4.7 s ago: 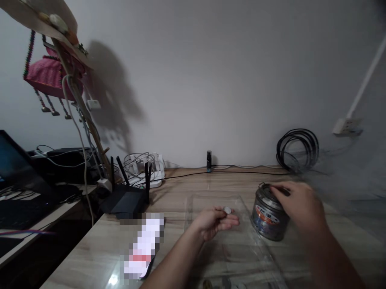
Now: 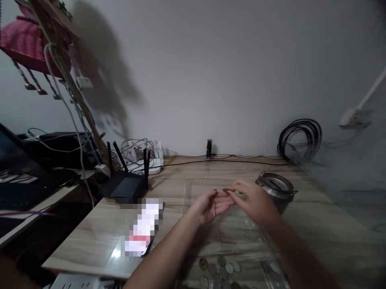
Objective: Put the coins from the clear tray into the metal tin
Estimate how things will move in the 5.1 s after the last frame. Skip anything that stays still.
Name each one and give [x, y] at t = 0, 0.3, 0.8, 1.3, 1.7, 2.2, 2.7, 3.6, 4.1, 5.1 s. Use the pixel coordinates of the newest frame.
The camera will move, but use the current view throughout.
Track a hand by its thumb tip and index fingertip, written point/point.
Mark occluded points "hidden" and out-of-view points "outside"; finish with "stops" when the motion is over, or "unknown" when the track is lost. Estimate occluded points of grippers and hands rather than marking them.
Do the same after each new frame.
left hand: [218, 190]/[229, 195] [220, 193]/[230, 195] [220, 193]/[227, 194] [206, 249]/[210, 244] [199, 268]/[204, 267] [195, 276]/[200, 271] outside/[207, 272] outside/[205, 288] outside/[199, 285] [190, 283]/[194, 278]
right hand: [229, 191]/[227, 194] [276, 180]/[279, 185] [274, 181]/[279, 185] [235, 269]/[227, 258] [241, 275]/[238, 274] [240, 281]/[234, 282] outside [233, 275]/[224, 267] [230, 268]/[224, 263] [225, 278]/[220, 277]

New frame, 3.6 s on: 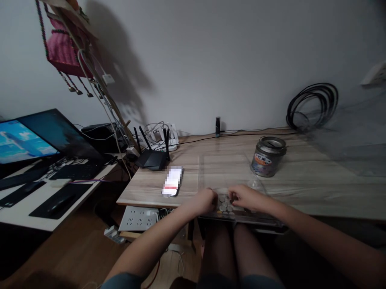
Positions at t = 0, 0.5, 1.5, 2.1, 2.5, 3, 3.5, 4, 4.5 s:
handful of coins: hidden hidden hidden [202, 184] [192, 192] [189, 199] [213, 197] [211, 201] [211, 200]
left hand: [213, 207]/[216, 208] [210, 207]/[213, 206] [207, 206]/[209, 205] [201, 176]/[202, 176] [194, 180]/[194, 177] [189, 187]/[188, 183] [211, 188]/[211, 185] [215, 192]/[212, 186] [216, 191]/[213, 186]
right hand: [235, 202]/[229, 200] [234, 200]/[230, 199] [230, 204]/[227, 203] [209, 176]/[208, 177] [206, 208]/[203, 207] unknown

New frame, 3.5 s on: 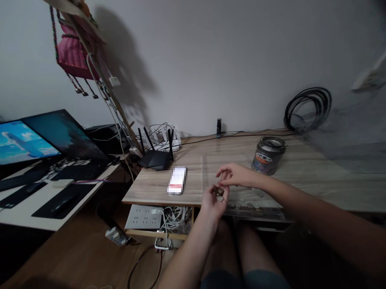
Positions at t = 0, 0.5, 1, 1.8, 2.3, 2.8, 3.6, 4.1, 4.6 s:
handful of coins: [218, 193] [216, 197] [217, 196] [217, 195] [232, 191] [228, 163] stops
left hand: [216, 185]/[216, 182] [220, 188]/[217, 183] [221, 187]/[218, 183] [221, 187]/[218, 183] [231, 184]/[235, 179] [232, 155]/[233, 157] [231, 156]/[234, 157] [230, 153]/[235, 155] [231, 157]/[235, 157]
right hand: [221, 184]/[218, 181] [262, 192]/[258, 192] [262, 206]/[255, 205] [265, 210]/[256, 212] [236, 182]/[235, 182] [265, 135]/[266, 139] [275, 140]/[274, 144] [231, 152]/[229, 154] [272, 139]/[270, 142]

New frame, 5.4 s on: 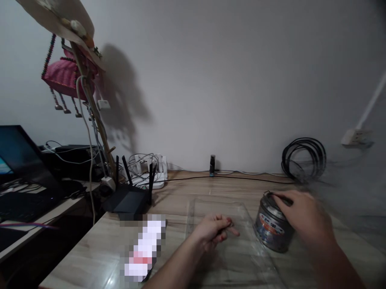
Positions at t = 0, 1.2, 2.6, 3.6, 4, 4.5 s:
handful of coins: [222, 229] [221, 227] hidden [214, 224] stops
left hand: [235, 219]/[231, 226] [230, 214]/[229, 221] [242, 254]/[247, 263] [215, 212]/[224, 212] stops

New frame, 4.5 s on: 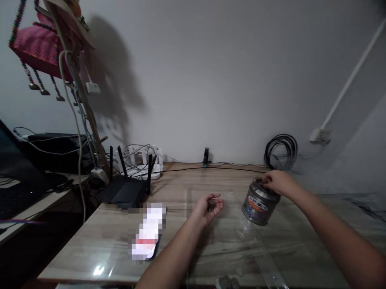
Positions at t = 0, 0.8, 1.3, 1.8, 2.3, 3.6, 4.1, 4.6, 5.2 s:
left hand: [214, 196]/[219, 195] [213, 195]/[221, 196] [216, 198]/[222, 196] [216, 197]/[221, 197] [216, 198]/[221, 197] [208, 189]/[222, 194] [215, 195]/[224, 199] [216, 196]/[220, 196] [224, 211]/[226, 214]
right hand: [265, 186]/[263, 186] [219, 200]/[216, 204] [263, 184]/[277, 188] [264, 184]/[279, 186] [263, 183]/[275, 187] [238, 187]/[235, 188] [247, 183]/[242, 185] [263, 182]/[263, 185] [248, 192]/[240, 188]

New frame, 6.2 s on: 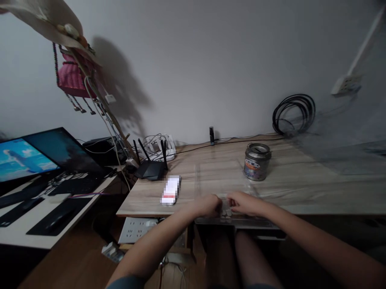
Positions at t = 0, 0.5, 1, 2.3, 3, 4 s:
handful of coins: hidden [210, 202] [207, 193] [227, 189] stops
left hand: [217, 214]/[219, 218] [215, 206]/[210, 205] [211, 187]/[209, 186] [226, 186]/[229, 181] [225, 183]/[227, 181] [220, 179]/[231, 179]
right hand: [234, 210]/[230, 209] [234, 217]/[227, 216] [229, 217]/[216, 220] [251, 148]/[256, 151] [244, 151]/[246, 154] [258, 148]/[258, 148]

